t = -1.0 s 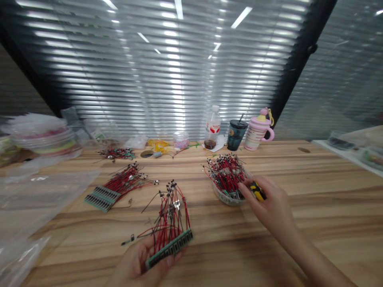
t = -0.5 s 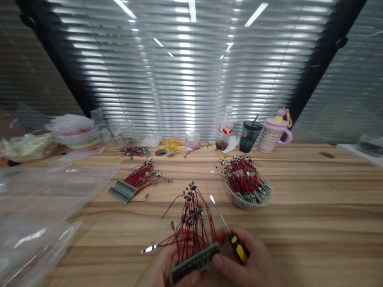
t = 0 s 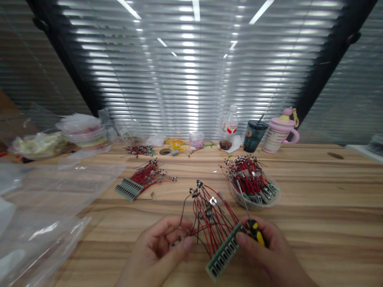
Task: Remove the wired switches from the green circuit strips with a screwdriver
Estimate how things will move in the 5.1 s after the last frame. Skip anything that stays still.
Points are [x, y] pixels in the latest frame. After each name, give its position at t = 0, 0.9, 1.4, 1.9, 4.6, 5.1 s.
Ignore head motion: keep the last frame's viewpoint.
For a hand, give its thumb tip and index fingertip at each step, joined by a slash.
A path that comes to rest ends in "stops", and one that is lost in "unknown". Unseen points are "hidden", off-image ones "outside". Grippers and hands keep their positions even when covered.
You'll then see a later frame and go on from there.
green circuit strip with red and black wires: [218, 235] [213, 266] [213, 232] hidden [205, 263] [207, 259]
yellow and black screwdriver: [251, 223] [239, 245] [242, 223] [232, 237] [240, 273] outside
left hand: [193, 235]/[192, 229] [191, 230]/[186, 236] [180, 230]/[179, 223] unknown
right hand: [235, 234]/[234, 224] [237, 272]/[224, 252] [230, 238]/[226, 232] [228, 245]/[217, 229] outside/[226, 271] outside/[210, 271]

